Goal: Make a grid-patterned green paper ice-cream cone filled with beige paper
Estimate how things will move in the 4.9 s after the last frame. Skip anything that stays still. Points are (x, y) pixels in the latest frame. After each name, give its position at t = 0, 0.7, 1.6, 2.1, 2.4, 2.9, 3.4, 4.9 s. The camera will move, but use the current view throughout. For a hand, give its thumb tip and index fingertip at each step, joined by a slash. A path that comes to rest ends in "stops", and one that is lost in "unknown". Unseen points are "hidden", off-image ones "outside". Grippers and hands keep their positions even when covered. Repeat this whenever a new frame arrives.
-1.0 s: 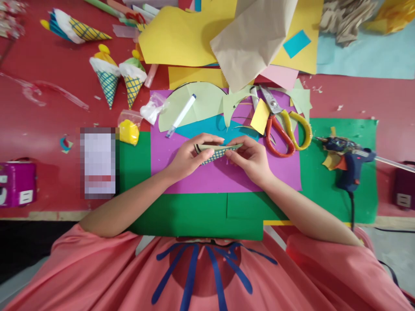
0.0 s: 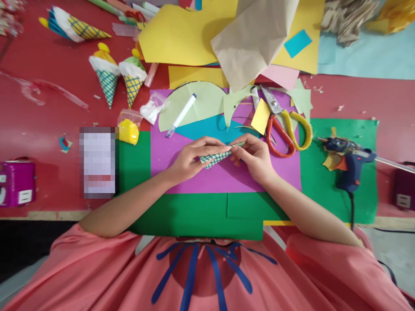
grid-patterned green paper cone: (216, 157) (217, 155) (217, 156) (215, 156) (215, 155) (215, 171) stops
left hand: (215, 156)/(231, 149) (216, 156)/(230, 149) (215, 158)/(229, 157) (212, 154)/(224, 154) (208, 162)/(226, 156) (222, 159)/(229, 163) (226, 163)/(227, 167) (227, 166)/(229, 165)
right hand: (231, 147)/(231, 147) (237, 143)/(233, 141) (239, 144)/(234, 142) (237, 143)/(232, 139) (237, 141)/(232, 141) (229, 152)/(226, 152) (232, 146)/(228, 153) (229, 150)/(228, 155)

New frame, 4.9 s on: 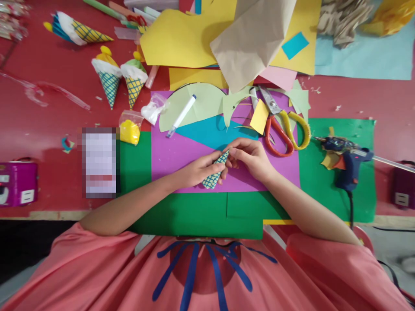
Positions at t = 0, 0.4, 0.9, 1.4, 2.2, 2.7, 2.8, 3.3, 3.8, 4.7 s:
grid-patterned green paper cone: (216, 171) (217, 172) (217, 172) (217, 172) (215, 171) (225, 149) (228, 145) (225, 142) (223, 142) (220, 146)
left hand: (227, 165)/(229, 165) (230, 167)/(227, 166) (230, 169)/(228, 166) (230, 168)/(226, 167) (229, 166)/(227, 164) (196, 139)/(198, 141) (198, 142)/(201, 149) (215, 148)/(206, 161) (210, 143)/(202, 159) (216, 150)/(213, 133)
right hand: (229, 150)/(227, 154) (228, 150)/(227, 154) (228, 152)/(226, 154) (228, 148)/(230, 155) (225, 149)/(227, 155) (247, 129)/(247, 139) (252, 126)/(250, 137) (250, 129)/(248, 138) (249, 131)/(247, 139) (243, 136)/(242, 143)

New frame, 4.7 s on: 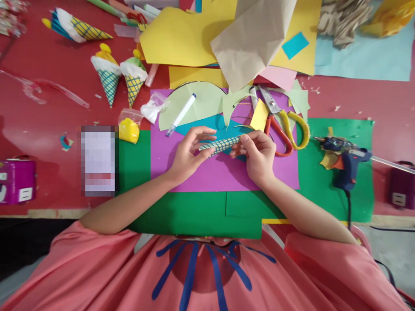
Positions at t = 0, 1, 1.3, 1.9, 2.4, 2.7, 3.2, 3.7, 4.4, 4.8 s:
grid-patterned green paper cone: (220, 145) (223, 155) (226, 157) (219, 154) (214, 159) (212, 162) (211, 163) (207, 167) (208, 165) (212, 161)
left hand: (216, 150)/(213, 132) (216, 159)/(230, 150) (213, 168)/(232, 152) (212, 156)/(221, 146) (211, 158)/(216, 145) (207, 162)/(221, 150) (206, 163)/(218, 152) (210, 168)/(222, 159) (208, 165)/(220, 154) (207, 157)/(214, 150)
right hand: (243, 135)/(242, 142) (240, 135)/(243, 143) (241, 134)/(247, 142) (238, 139)/(233, 136) (236, 150)/(234, 147) (234, 154)/(231, 149) (232, 156)/(228, 149) (230, 163)/(228, 157) (233, 158)/(230, 153) (238, 153)/(236, 148)

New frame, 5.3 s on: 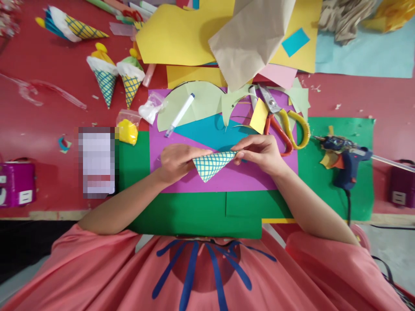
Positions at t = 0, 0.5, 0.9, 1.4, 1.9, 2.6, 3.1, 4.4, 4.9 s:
grid-patterned green paper cone: (212, 164) (211, 168) (212, 164) (214, 162) (213, 162) (216, 144) stops
left hand: (206, 160)/(212, 154) (207, 166)/(217, 156) (205, 166)/(218, 154) (206, 161)/(218, 160) (206, 159)/(215, 157) (193, 136)/(194, 125) (199, 141)/(195, 135) (209, 146)/(207, 134) (212, 148)/(210, 135)
right hand: (237, 156)/(233, 149) (232, 161)/(228, 154) (234, 150)/(231, 149) (231, 146)/(231, 149) (232, 147)/(231, 148) (239, 136)/(240, 139) (240, 135)/(242, 138) (291, 143)/(285, 142) (335, 175)/(346, 169)

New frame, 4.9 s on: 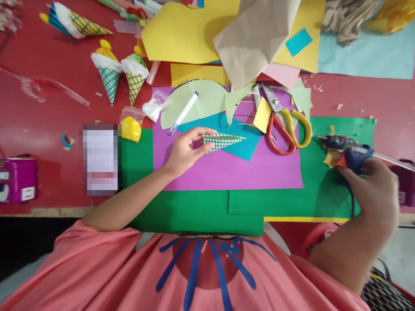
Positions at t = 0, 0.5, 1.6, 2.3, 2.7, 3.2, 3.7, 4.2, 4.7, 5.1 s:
blue hot glue gun: (350, 154) (379, 161) (269, 152) (245, 152) (244, 152) (247, 152) (253, 153) (260, 154) (267, 155) (271, 155)
right hand: (336, 174)/(346, 168) (339, 173)/(354, 167) (252, 158)/(252, 160) (235, 159)/(235, 156) (234, 158)/(234, 153) (236, 159)/(236, 156) (241, 160)/(245, 163) (246, 161)/(252, 166) (251, 161)/(257, 167) (254, 162)/(260, 168)

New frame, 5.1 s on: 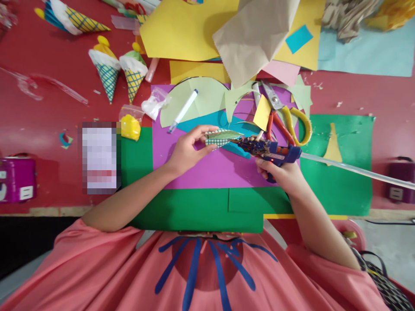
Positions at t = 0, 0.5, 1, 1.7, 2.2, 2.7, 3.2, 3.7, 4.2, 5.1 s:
blue hot glue gun: (272, 152) (276, 152) (281, 153) (284, 152) (360, 152) (349, 151) stops
right hand: (254, 160)/(260, 166) (257, 158)/(261, 163) (262, 158)/(265, 162) (264, 156)/(269, 162) (352, 153)/(353, 153) (340, 149)/(332, 157) (220, 144)/(221, 131) (224, 142)/(220, 138) (225, 140)/(224, 135) (223, 142)/(225, 144)

